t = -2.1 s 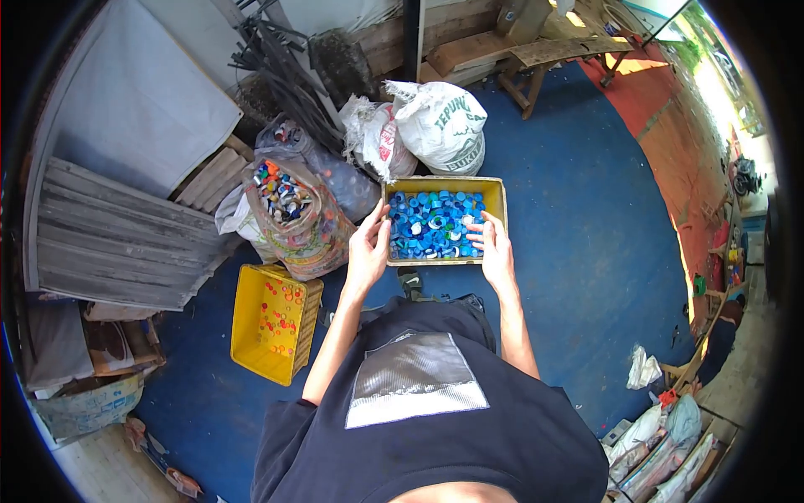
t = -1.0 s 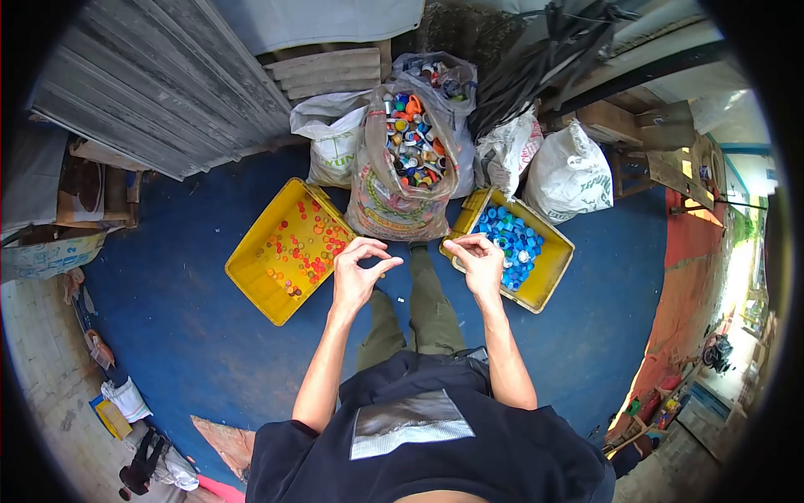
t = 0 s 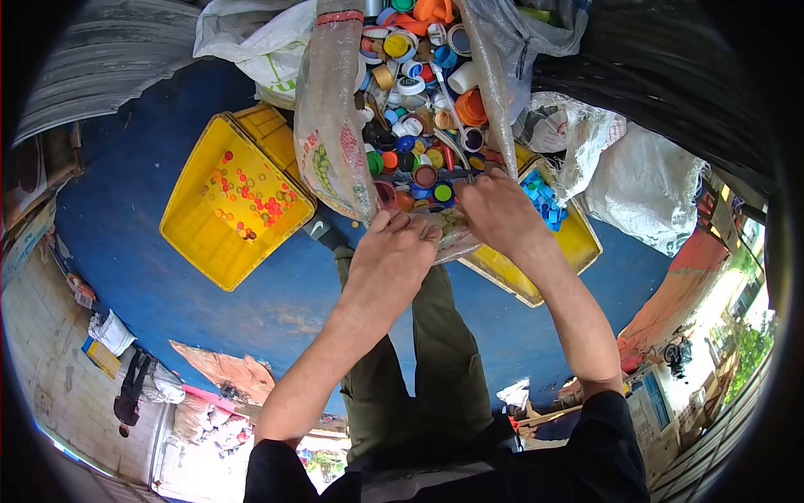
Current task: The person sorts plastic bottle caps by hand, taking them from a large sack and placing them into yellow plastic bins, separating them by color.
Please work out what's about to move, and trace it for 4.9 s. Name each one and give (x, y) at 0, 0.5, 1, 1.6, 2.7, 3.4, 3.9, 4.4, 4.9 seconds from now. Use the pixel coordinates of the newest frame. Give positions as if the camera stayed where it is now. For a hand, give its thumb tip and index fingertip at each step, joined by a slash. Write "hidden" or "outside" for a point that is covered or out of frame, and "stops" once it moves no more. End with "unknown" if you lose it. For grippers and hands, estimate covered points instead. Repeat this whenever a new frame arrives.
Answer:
dark blue bottle cap: (406, 145) (406, 145) (406, 145) (395, 137) (411, 217) (378, 287) (325, 366) (297, 492) outside
left hand: (412, 255)/(428, 234) (401, 258)/(414, 234) (413, 255)/(415, 241) (405, 184)/(396, 140) (400, 251)/(393, 209) (378, 350)/(364, 311) (323, 463)/(298, 439) outside outside
right hand: (471, 208)/(466, 198) (407, 176)/(407, 153) (427, 181)/(429, 174) (405, 147)/(415, 150) (428, 186)/(420, 172) (431, 149)/(422, 154) (445, 143)/(466, 135) outside outside

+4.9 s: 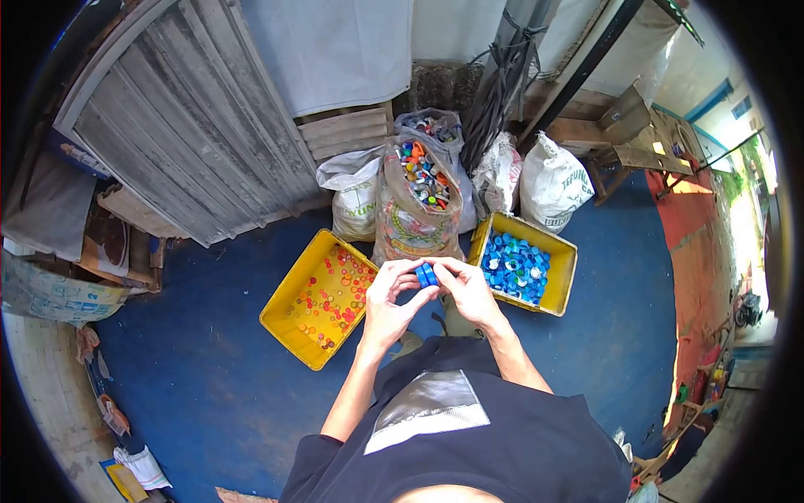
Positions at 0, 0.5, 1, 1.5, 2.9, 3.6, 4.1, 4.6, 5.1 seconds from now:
large woven sack of mixed caps: (417, 201) (417, 201) (417, 201) (417, 201) (417, 201) (416, 186) (418, 173) stops
dark blue bottle cap: (422, 275) (505, 273) (593, 260) hidden hidden hidden hidden hidden hidden
blue bottle cap: (431, 274) (545, 272) (630, 263) hidden hidden hidden hidden hidden hidden
pale blue bottle cap: hidden hidden hidden hidden hidden (404, 155) (408, 154) (422, 175) (424, 175)
left hand: (434, 292)/(420, 264) (542, 292)/(544, 263) (629, 274)/(630, 253) (623, 263)/(622, 233) (434, 194)/(425, 186) (405, 173)/(399, 172) (409, 156)/(408, 146) (424, 173)/(422, 168) (426, 172)/(425, 167)
right hand: (433, 270)/(423, 260) (542, 283)/(539, 262) (630, 266)/(628, 254) (635, 260)/(642, 251) (436, 192)/(445, 186) (407, 159)/(410, 158) (409, 160)/(408, 157) (425, 179)/(421, 179) (426, 178)/(421, 177)

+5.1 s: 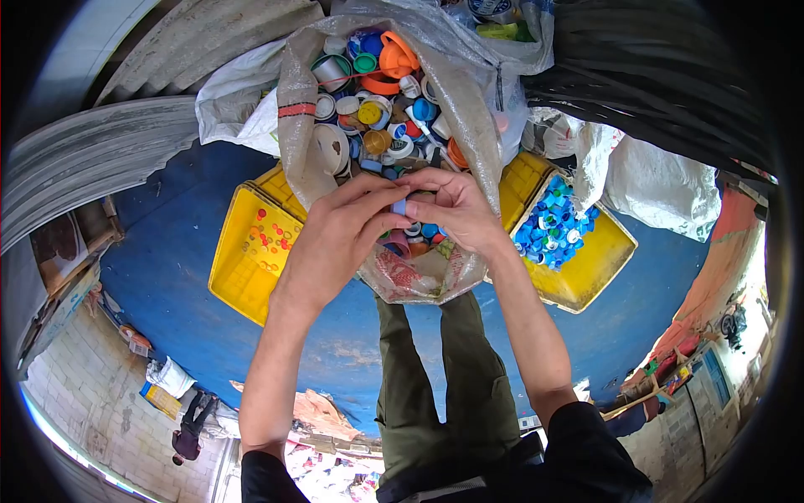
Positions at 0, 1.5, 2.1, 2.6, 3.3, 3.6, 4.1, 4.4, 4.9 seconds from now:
orange bottle cap: hidden hidden hidden hidden (368, 132) (358, 135) (394, 138) (415, 142) (431, 193)
left hand: (400, 222)/(403, 193) (368, 203)/(369, 169) (330, 126)/(333, 121) (334, 132)/(346, 116) (334, 139)/(346, 110) (339, 148)/(351, 113) (342, 139)/(346, 119) (350, 131)/(349, 122) (353, 142)/(351, 132)
right hand: (407, 203)/(393, 183) (422, 141)/(400, 162) (371, 141)/(372, 132) (375, 139)/(386, 130) (361, 145)/(366, 125) (360, 150)/(361, 127) (392, 151)/(401, 129) (410, 158)/(423, 140) (439, 174)/(420, 199)

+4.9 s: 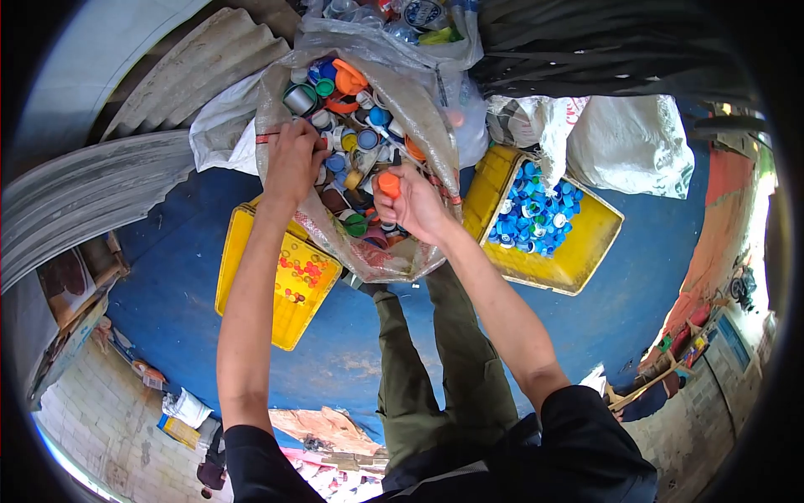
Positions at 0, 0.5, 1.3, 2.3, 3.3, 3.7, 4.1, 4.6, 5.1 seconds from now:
orange bottle cap: (389, 185) (382, 178) hidden outside (232, 500) (232, 498) hidden hidden hidden
orange bottle cap: hidden hidden hidden outside outside (230, 497) hidden hidden hidden
left hand: (323, 152)/(320, 145) (330, 146)/(318, 141) (303, 436)/(293, 433) outside outside (235, 498)/(217, 494) (240, 481)/(227, 477) (277, 458)/(267, 445) (327, 302)/(328, 285)
right hand: (393, 168)/(379, 190) (387, 160)/(358, 170) (294, 389)/(277, 395) outside outside/(227, 499) (223, 493)/(215, 476) (244, 470)/(242, 449) (356, 427)/(358, 409) (377, 248)/(380, 238)

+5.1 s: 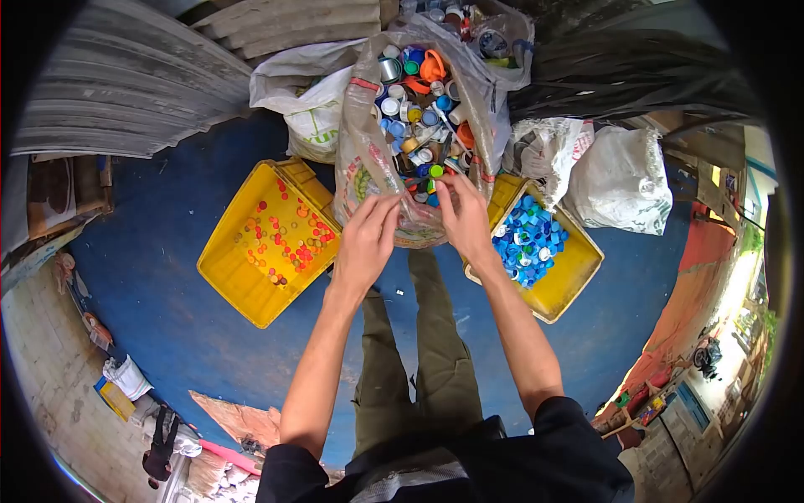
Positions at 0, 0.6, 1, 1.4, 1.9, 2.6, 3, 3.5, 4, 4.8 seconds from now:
light blue bottle cap: hidden (396, 148) (419, 153) (443, 159) (430, 284) (265, 463) (212, 465) (202, 447) hidden hidden
light blue bottle cap: hidden hidden (392, 124) (406, 139) (414, 302) (257, 479) (209, 476) (190, 443) hidden hidden
left hand: (397, 211)/(401, 197) (381, 171)/(384, 152) (395, 139)/(397, 127) (414, 136)/(409, 131) (420, 322)/(417, 288) (261, 498)/(247, 484) (217, 491)/(198, 479) (200, 453)/(186, 441) (248, 419)/(248, 402) (418, 147)/(415, 140)
right hand: (439, 186)/(439, 182) (402, 152)/(405, 141) (409, 156)/(415, 152) (445, 160)/(447, 159) (426, 302)/(425, 280) (264, 488)/(253, 466) (218, 488)/(202, 466) (217, 440)/(216, 409) (316, 393)/(319, 375) (428, 127)/(434, 124)

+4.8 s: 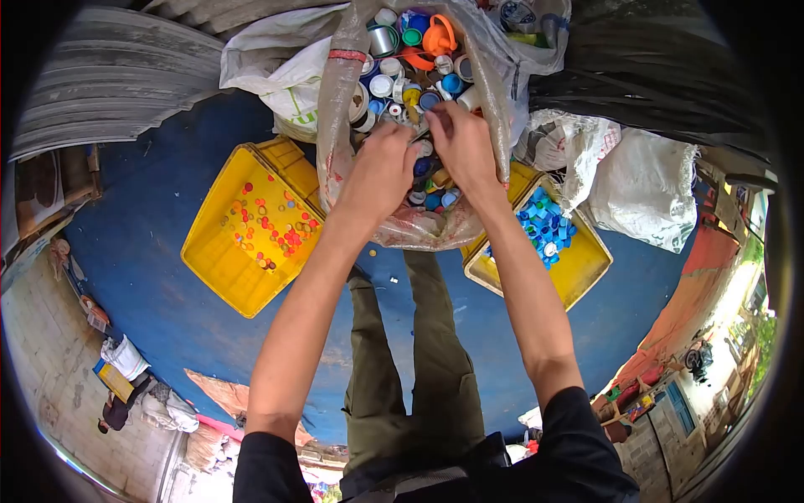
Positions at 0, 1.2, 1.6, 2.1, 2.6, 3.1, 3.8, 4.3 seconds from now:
pair of light blue bottle caps: hidden hidden hidden hidden hidden hidden (466, 277) (319, 411)
left hand: (414, 145)/(411, 134) (419, 173)/(410, 163) (388, 169)/(376, 135) (393, 146)/(390, 141) (387, 135)/(379, 133) (398, 132)/(386, 135) (463, 301)/(458, 266) outside
right hand: (429, 116)/(437, 112) (446, 171)/(447, 170) (422, 159)/(418, 126) (444, 193)/(453, 191) (448, 188)/(457, 187) (455, 188)/(461, 186) (497, 236)/(438, 230) (289, 486)/(275, 461)

